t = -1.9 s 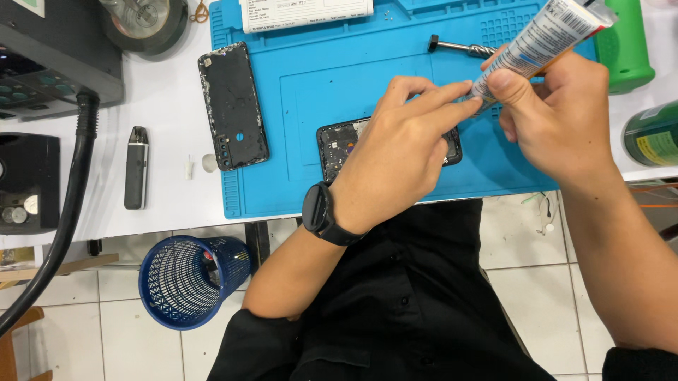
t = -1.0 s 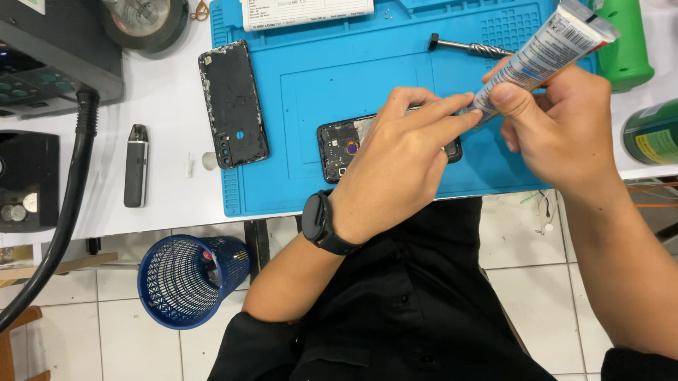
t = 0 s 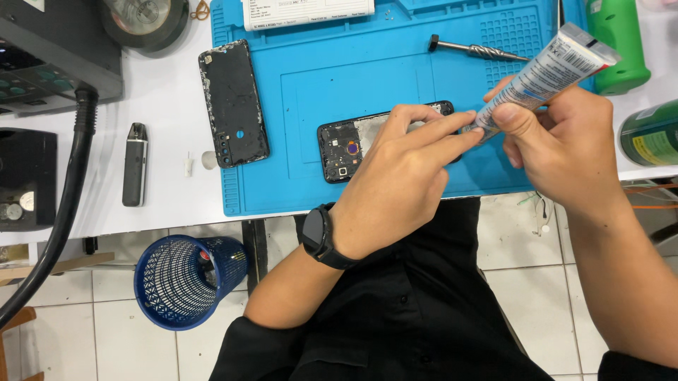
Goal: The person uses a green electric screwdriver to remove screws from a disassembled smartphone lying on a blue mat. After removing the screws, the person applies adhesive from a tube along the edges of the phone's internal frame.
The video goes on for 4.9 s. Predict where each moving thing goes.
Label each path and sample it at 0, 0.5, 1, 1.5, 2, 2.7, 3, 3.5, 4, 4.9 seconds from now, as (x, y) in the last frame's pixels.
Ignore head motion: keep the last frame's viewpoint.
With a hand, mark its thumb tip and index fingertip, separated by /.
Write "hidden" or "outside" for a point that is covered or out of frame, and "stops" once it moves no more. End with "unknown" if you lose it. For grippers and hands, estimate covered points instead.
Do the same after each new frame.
adhesive tube: (539, 80) (535, 89) (527, 95) (516, 95) (499, 98) (472, 101) (462, 101) (445, 103) (426, 106) (384, 116)
left hand: (428, 159)/(478, 133) (430, 167)/(476, 142) (420, 170)/(468, 148) (410, 174)/(457, 151) (397, 179)/(442, 154) (379, 182)/(418, 158) (372, 185)/(410, 159) (361, 190)/(397, 163) (348, 193)/(384, 164) (322, 200)/(351, 172)
right hand: (496, 100)/(491, 105) (495, 109)/(490, 114) (488, 116)/(482, 120) (475, 117)/(468, 122) (461, 121)/(455, 124) (437, 127)/(431, 126) (428, 127)/(425, 126) (413, 130)/(409, 129) (397, 134)/(394, 135) (360, 142)/(358, 140)

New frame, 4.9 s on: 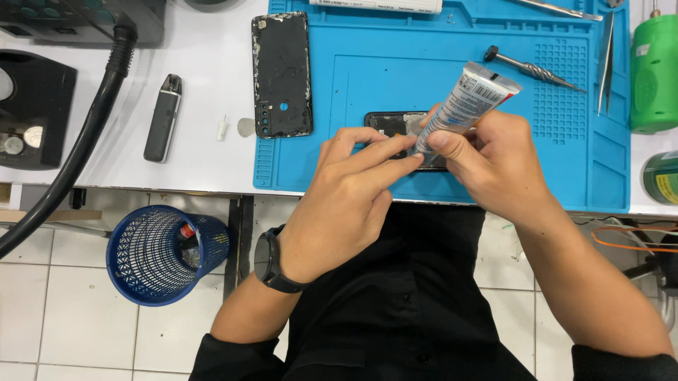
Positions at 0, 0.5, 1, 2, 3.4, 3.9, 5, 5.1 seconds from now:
adhesive tube: (461, 109) (437, 114) (511, 125) (600, 175) (639, 191) (631, 190) (648, 208) (646, 215)
small white nozzle cap: (222, 129) (222, 129) (227, 127) (239, 121) (460, 214) (463, 220) (458, 218) (455, 220)
left hand: (381, 181)/(421, 157) (363, 187)/(400, 159) (252, 147)/(268, 120) (234, 128)/(232, 118) (472, 220)/(462, 212) (476, 233)/(465, 216) (472, 227)/(463, 219) (471, 230)/(460, 221)
right hand: (432, 130)/(424, 129) (410, 135)/(406, 132) (462, 137)/(471, 123) (604, 193)/(567, 159) (611, 228)/(557, 184) (609, 223)/(553, 181) (596, 240)/(562, 190) (584, 251)/(563, 192)

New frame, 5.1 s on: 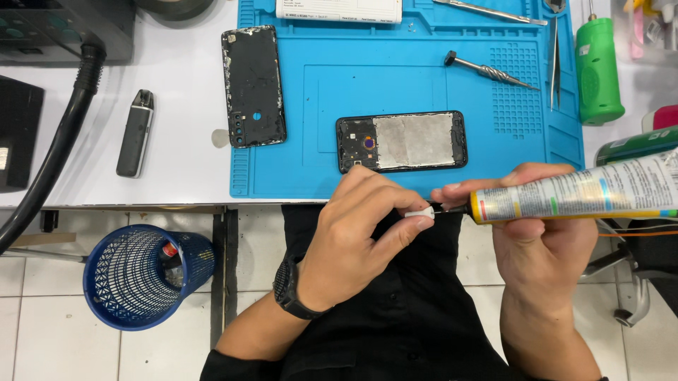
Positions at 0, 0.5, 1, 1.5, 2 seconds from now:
adhesive tube: (577, 194) (557, 194) (545, 196) (547, 194) (549, 212)
small white nozzle cap: (421, 214) (431, 214) (427, 219) (431, 219) (438, 234)
left hand: (429, 220)/(420, 213) (428, 225)/(417, 216) (433, 227)/(412, 220) (432, 228)/(420, 221) (431, 237)/(442, 264)
right hand: (526, 230)/(511, 180) (502, 233)/(487, 185) (495, 234)/(475, 188) (499, 232)/(479, 188) (499, 250)/(478, 207)

